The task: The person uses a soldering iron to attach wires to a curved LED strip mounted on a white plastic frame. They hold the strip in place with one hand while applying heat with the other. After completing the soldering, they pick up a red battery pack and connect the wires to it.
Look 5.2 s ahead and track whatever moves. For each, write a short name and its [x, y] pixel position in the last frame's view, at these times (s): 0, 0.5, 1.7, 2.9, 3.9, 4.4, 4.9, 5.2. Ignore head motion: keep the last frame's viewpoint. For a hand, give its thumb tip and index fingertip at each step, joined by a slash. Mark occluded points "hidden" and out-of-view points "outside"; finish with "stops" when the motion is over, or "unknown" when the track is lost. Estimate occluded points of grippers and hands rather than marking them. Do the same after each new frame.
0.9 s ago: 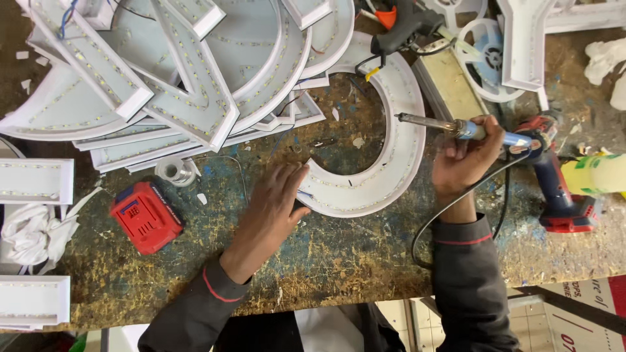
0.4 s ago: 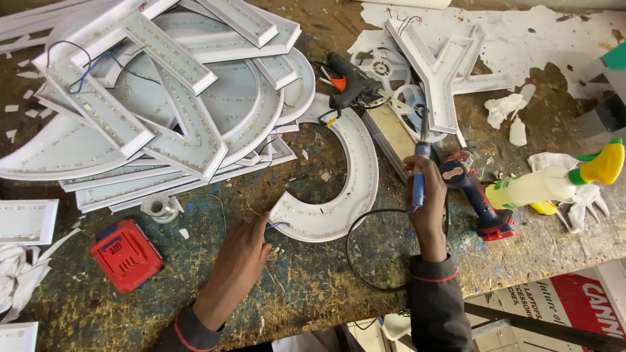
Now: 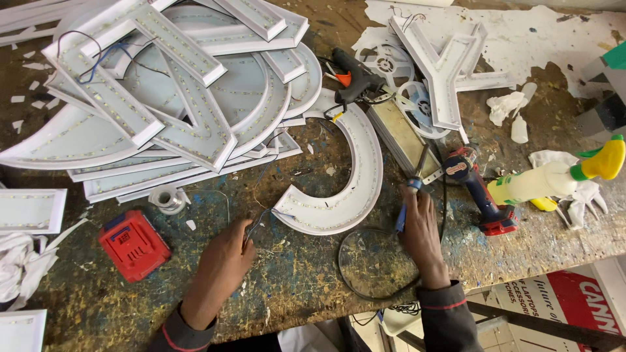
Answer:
red battery pack: [134, 245] [134, 245] [250, 211] stops
left hand: [252, 244]/[250, 220] [229, 243]/[237, 234] [247, 205]/[220, 191] [254, 234]/[251, 229] [255, 240]/[248, 231] [264, 243]/[258, 231] [264, 239]/[259, 234] [261, 236]/[255, 238]
right hand: [414, 227]/[404, 187] [406, 231]/[415, 200] [280, 248]/[281, 242] [269, 239]/[271, 235] [279, 233]/[281, 228] [268, 232]/[274, 236] stops

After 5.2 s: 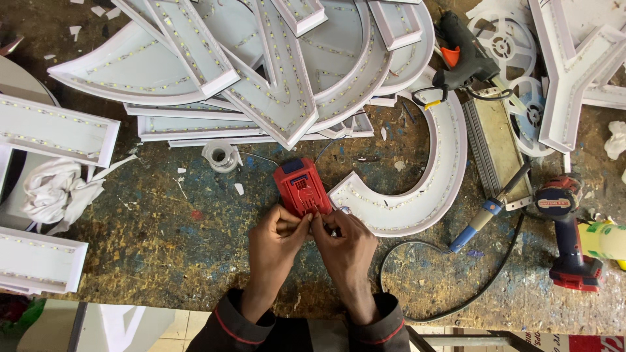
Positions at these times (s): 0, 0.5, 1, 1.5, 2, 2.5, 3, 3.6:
white C-shaped frame with LED strip and wires: [446, 169] [446, 169] [446, 169] [446, 169] [446, 169] [456, 190] [503, 245] [500, 253]
left hand: [312, 224]/[304, 224] [312, 216]/[293, 223] [310, 216]/[290, 219] [311, 215]/[292, 221] [293, 227]/[281, 235] [308, 255]/[299, 179] [308, 230]/[316, 183] [311, 234]/[314, 185]
right hand: [316, 216]/[321, 223] [317, 214]/[322, 225] [312, 216]/[323, 229] [315, 215]/[320, 224] [344, 232]/[368, 196] [348, 242]/[365, 196] [372, 310]/[391, 258] [380, 322]/[385, 253]

